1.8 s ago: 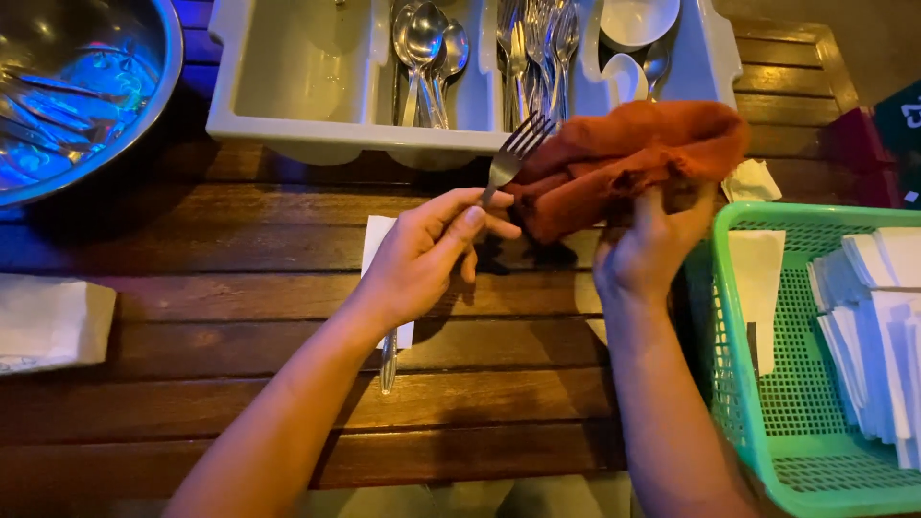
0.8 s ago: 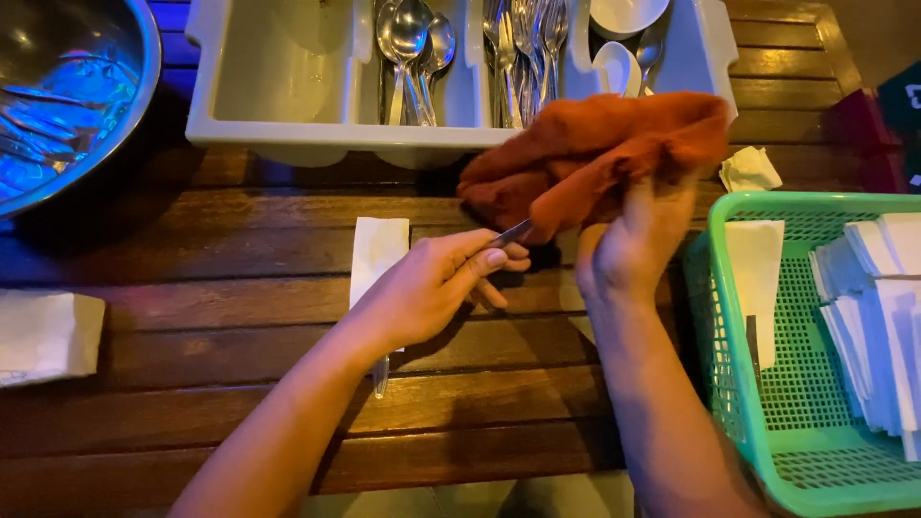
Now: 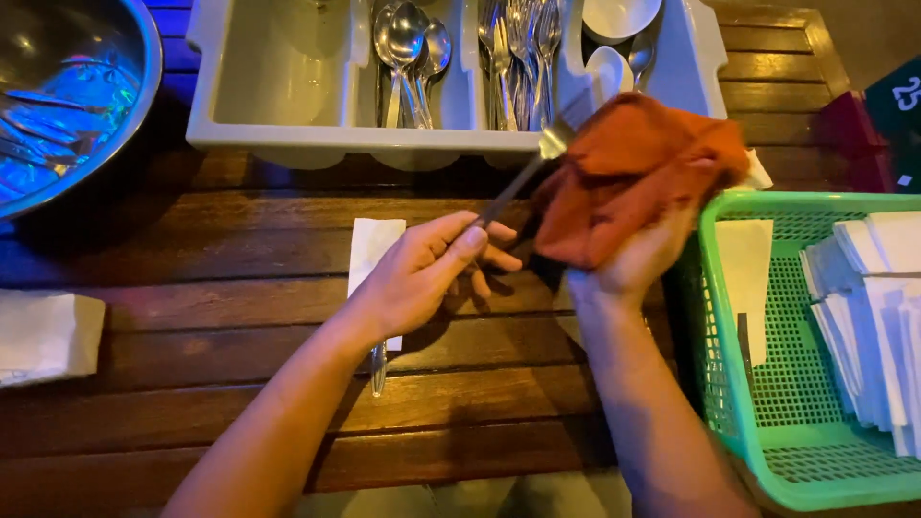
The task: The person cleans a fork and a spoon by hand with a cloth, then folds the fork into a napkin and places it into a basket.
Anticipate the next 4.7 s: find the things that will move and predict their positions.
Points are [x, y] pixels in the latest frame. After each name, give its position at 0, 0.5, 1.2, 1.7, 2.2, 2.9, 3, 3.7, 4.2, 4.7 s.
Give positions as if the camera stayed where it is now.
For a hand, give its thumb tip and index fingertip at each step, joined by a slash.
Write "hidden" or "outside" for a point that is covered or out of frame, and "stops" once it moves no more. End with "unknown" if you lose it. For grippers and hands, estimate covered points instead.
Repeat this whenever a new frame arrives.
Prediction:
metal fork: [520, 181] [510, 234] [457, 182] [404, 177] [275, 137] [398, 181] [403, 179] [407, 171] [415, 168] [504, 134]
orange cloth: [638, 176] [577, 179] [504, 214] [477, 225] [501, 236] [477, 261] stops
left hand: [486, 233]/[511, 240] [499, 261]/[513, 257] [457, 201]/[458, 178] [398, 158]/[412, 168] [227, 120]/[255, 101] [382, 158]/[396, 147] [385, 159]/[403, 150] [396, 170]/[415, 169] [414, 185]/[436, 177] [358, 203]/[361, 176]
right hand: [678, 180]/[694, 150] [572, 179]/[608, 150] [468, 233]/[504, 187] [473, 244]/[503, 193] [545, 242]/[521, 207] [450, 235]/[436, 240] [459, 235]/[442, 243] [454, 238]/[445, 250] [442, 252]/[457, 258] [506, 197]/[496, 192]

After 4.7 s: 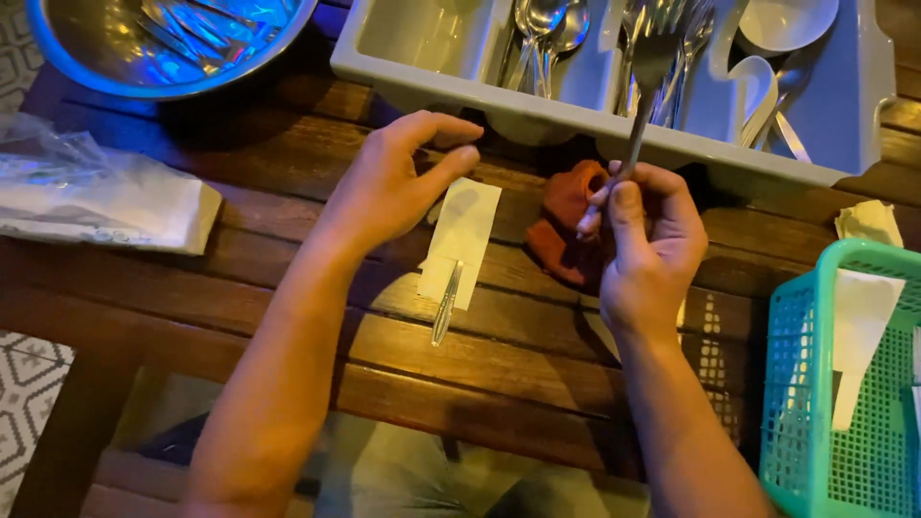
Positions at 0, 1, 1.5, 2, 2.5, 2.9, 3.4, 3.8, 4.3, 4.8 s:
metal fork: [642, 118] [595, 159] [551, 369] [575, 384] [523, 365] [510, 358] stops
white napkin sleeve with utensil: [460, 243] [464, 322] [461, 343] [456, 341] [454, 339] [454, 339] [461, 334] [464, 336] [466, 335] [477, 330]
left hand: [478, 155]/[486, 130] [414, 289]/[425, 276] [428, 313]/[432, 298] [426, 312]/[431, 295] [422, 310]/[427, 300] [416, 302]/[426, 300] [421, 309]/[428, 300] [425, 310]/[433, 294] [449, 322]/[429, 258] [454, 306]/[417, 217]
right hand: [625, 183]/[614, 177] [610, 192]/[621, 185] [585, 390]/[594, 380] [610, 407]/[617, 396] [552, 381]/[557, 371] [527, 365]/[531, 358] [510, 372]/[514, 354] [532, 369]/[539, 349] [534, 370]/[537, 361] [538, 361]/[549, 328]

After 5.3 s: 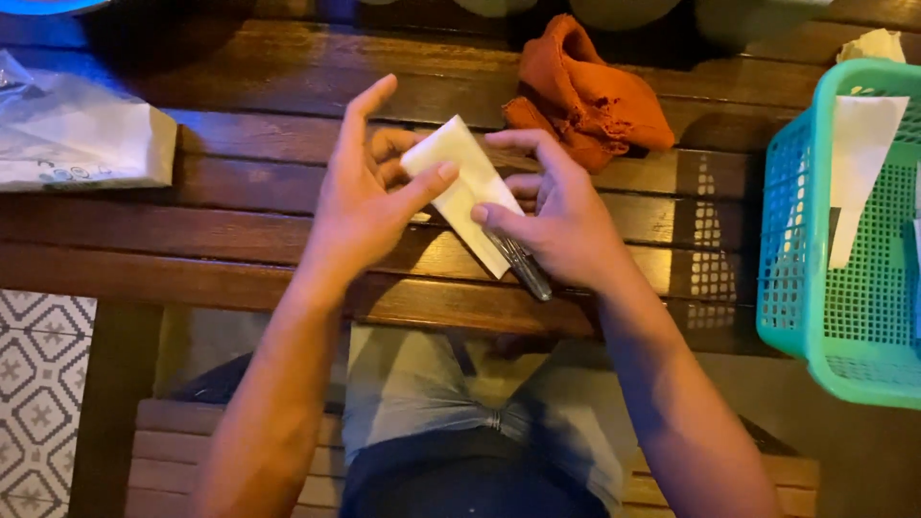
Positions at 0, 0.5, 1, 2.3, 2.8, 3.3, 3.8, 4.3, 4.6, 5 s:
metal fork: [498, 242] [476, 222] [468, 225] [475, 232] [782, 239] [913, 240] [886, 227] [852, 246] [839, 257] [837, 244]
white napkin sleeve with utensil: [465, 194] [459, 173] [454, 169] [472, 163] [818, 136] outside outside [881, 180] [863, 176] [853, 178]
left hand: [451, 177]/[398, 88] [457, 177]/[396, 101] [453, 170]/[449, 147] [478, 179]/[463, 130] [834, 160]/[807, 67] outside outside [912, 91]/[918, 66] [865, 160]/[907, 100] [836, 154]/[876, 114]
right hand: [472, 216]/[486, 150] [483, 263]/[530, 182] [491, 264]/[534, 206] [492, 273]/[544, 213] [919, 214]/outside outside [888, 212]/outside [871, 233]/outside [838, 225]/[909, 187] [839, 228]/[895, 190]

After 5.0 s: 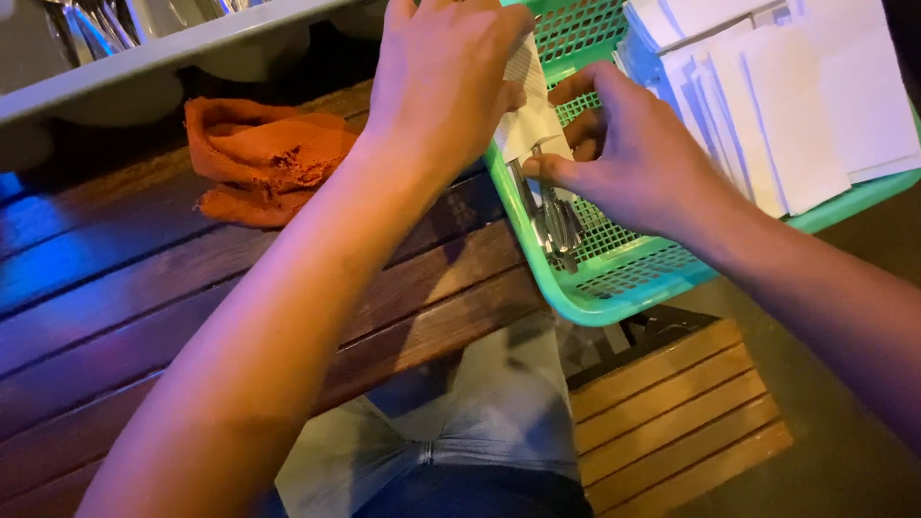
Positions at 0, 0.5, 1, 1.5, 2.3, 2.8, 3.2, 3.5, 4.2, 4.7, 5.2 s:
metal fork: [538, 181] [529, 179] [523, 182] [521, 184] [538, 203] [535, 201] [519, 183] [519, 183] hidden hidden hidden
orange cloth: [265, 158] [265, 158] [265, 158] [265, 158] [265, 158] [265, 158] [265, 158] [314, 161] [208, 196] [140, 186] [146, 175]
white napkin sleeve with utensil: [528, 112] [528, 112] [525, 113] [520, 113] [548, 148] [549, 151] [501, 85] stops
left hand: [511, 94]/[507, 51] [517, 96]/[506, 51] [499, 63]/[506, 55] [501, 59]/[498, 46] [542, 158]/[536, 128] [532, 160]/[530, 132] [482, 66]/[477, 19] [342, 143]/[319, 91] [158, 161]/[173, 172] [130, 156]/[69, 135] [141, 143]/[102, 119]
right hand: [525, 170]/[555, 110] [539, 168]/[559, 115] [536, 153]/[551, 108] [533, 154]/[543, 105] [673, 94]/[704, 45] [674, 101]/[704, 55] [673, 96]/[701, 51] [642, 96]/[664, 44] [325, 224]/[345, 209] [77, 9]/outside outside

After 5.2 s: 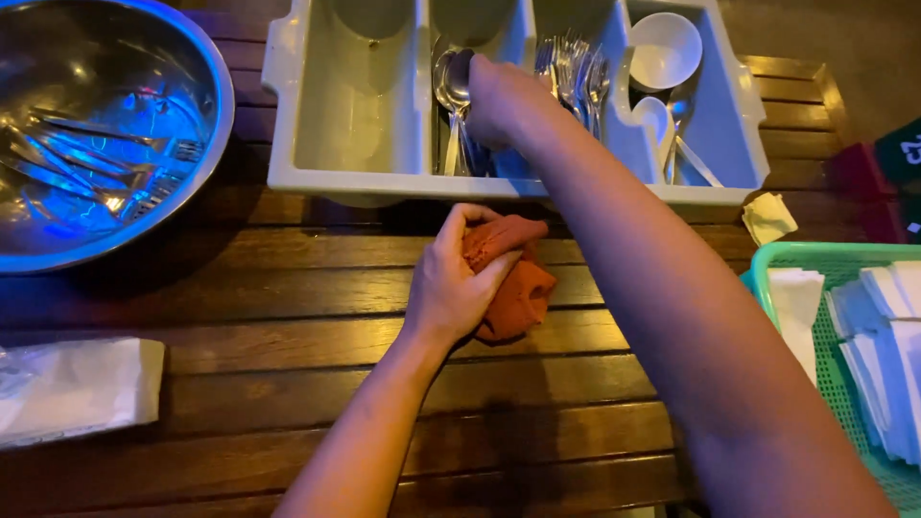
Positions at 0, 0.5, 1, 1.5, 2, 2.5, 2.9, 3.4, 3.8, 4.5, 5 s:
orange cloth: [511, 279] [531, 285] [535, 294] [529, 293] [530, 294] [527, 314] [527, 314] [515, 305] [596, 236] [581, 317] [586, 319]
metal spoon: hidden hidden hidden [540, 126] [541, 110] [546, 91] [509, 249] [396, 204] [427, 203] [517, 236] [547, 274]
left hand: [515, 254]/[495, 226] [550, 272]/[524, 230] [543, 265]/[528, 234] [535, 253]/[524, 234] [530, 252]/[528, 234] [508, 240]/[517, 225] [509, 238]/[520, 235] [371, 197]/[393, 178] [422, 208]/[452, 189] [543, 263]/[533, 236] [578, 336]/[551, 283]
right hand: [487, 123]/[476, 88] [484, 129]/[522, 56] [499, 112]/[547, 35] [521, 117]/[528, 75] [531, 95]/[541, 75] [560, 89]/[577, 67] [526, 254]/[548, 232] [521, 330]/[516, 290] [660, 216]/[658, 211] [586, 245]/[585, 239] [582, 261]/[607, 229]

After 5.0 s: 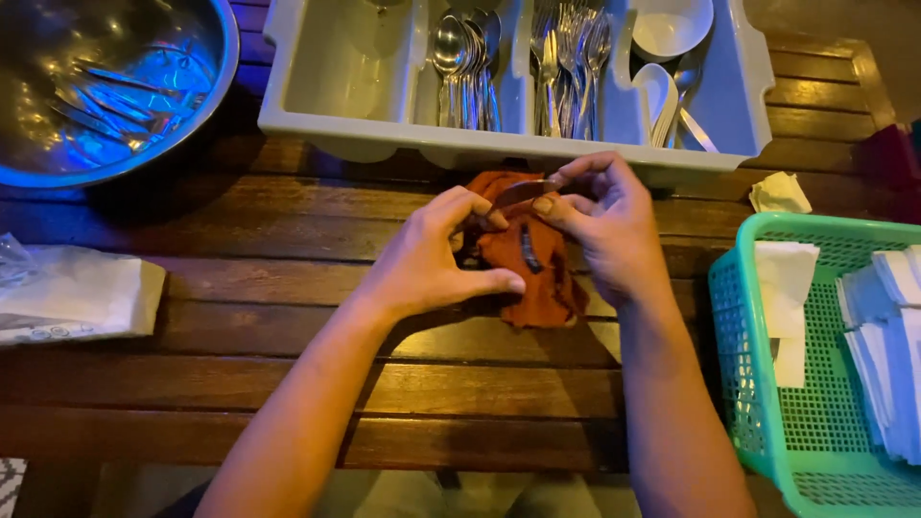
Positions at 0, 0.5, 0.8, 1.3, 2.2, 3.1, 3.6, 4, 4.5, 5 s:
orange cloth: [524, 252] [487, 222] [466, 214] [545, 227] [530, 211] [531, 213] [552, 207] [615, 186] [547, 208] [542, 210]
metal spoon: [492, 210] [392, 153] [410, 154] [491, 208] hidden hidden hidden hidden hidden hidden
left hand: [520, 272]/[498, 220] [417, 157]/[418, 190] [441, 162]/[451, 183] [475, 216]/[502, 212] [478, 250]/[486, 246] [481, 239]/[474, 250] [484, 219]/[502, 213] [479, 215]/[500, 215] [497, 232]/[513, 257] [498, 230]/[496, 261]
right hand: [533, 201]/[563, 171] [572, 200]/[579, 175] [496, 222]/[494, 220] [507, 236]/[508, 199] [531, 199]/[588, 136] [535, 198]/[581, 144] [567, 186]/[637, 152] [537, 199]/[612, 140] [532, 198]/[621, 123] [526, 205]/[611, 117]

